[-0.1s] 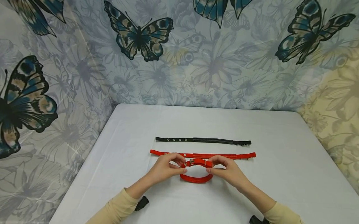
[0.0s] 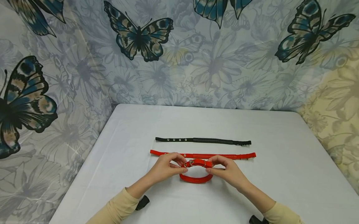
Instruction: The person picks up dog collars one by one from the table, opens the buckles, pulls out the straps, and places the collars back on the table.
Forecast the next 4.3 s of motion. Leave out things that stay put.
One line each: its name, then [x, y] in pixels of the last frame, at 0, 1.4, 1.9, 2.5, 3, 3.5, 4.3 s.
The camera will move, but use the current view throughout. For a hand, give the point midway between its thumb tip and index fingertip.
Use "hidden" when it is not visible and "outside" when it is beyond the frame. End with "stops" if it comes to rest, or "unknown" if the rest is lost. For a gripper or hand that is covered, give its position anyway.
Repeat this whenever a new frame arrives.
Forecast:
red dog collar: [197, 171] [196, 173] [197, 173] [198, 172] [199, 174] [200, 176] [203, 179]
left hand: [191, 167] [203, 168] [204, 166] [203, 163] [204, 162] [206, 166] [206, 162]

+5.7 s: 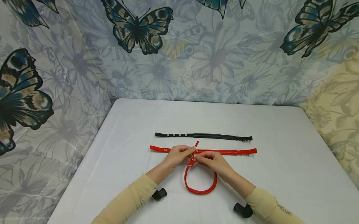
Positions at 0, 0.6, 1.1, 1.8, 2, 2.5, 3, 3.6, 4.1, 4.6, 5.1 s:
left hand: [201, 150] [201, 149] [201, 149] [199, 163] [197, 169] [197, 167] [197, 165] stops
right hand: [201, 159] [201, 160] [200, 161] [204, 161] [205, 160] [207, 158] [208, 157] [205, 158] [209, 155] stops

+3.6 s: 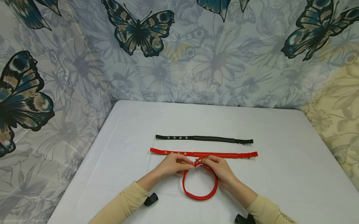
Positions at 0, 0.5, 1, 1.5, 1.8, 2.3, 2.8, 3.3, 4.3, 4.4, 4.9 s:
red dog collar: [200, 180] [201, 180] [199, 182] [201, 182] [199, 184] [199, 183] [196, 182] [197, 182] [205, 171] stops
left hand: [198, 167] [197, 167] [197, 167] [198, 166] [198, 166] [198, 165] [197, 163] [190, 159] [166, 156] [166, 157] [165, 167]
right hand: [206, 161] [210, 158] [207, 160] [209, 159] [206, 160] [208, 158] [213, 156] [216, 162] [251, 164] [252, 165] [256, 171]

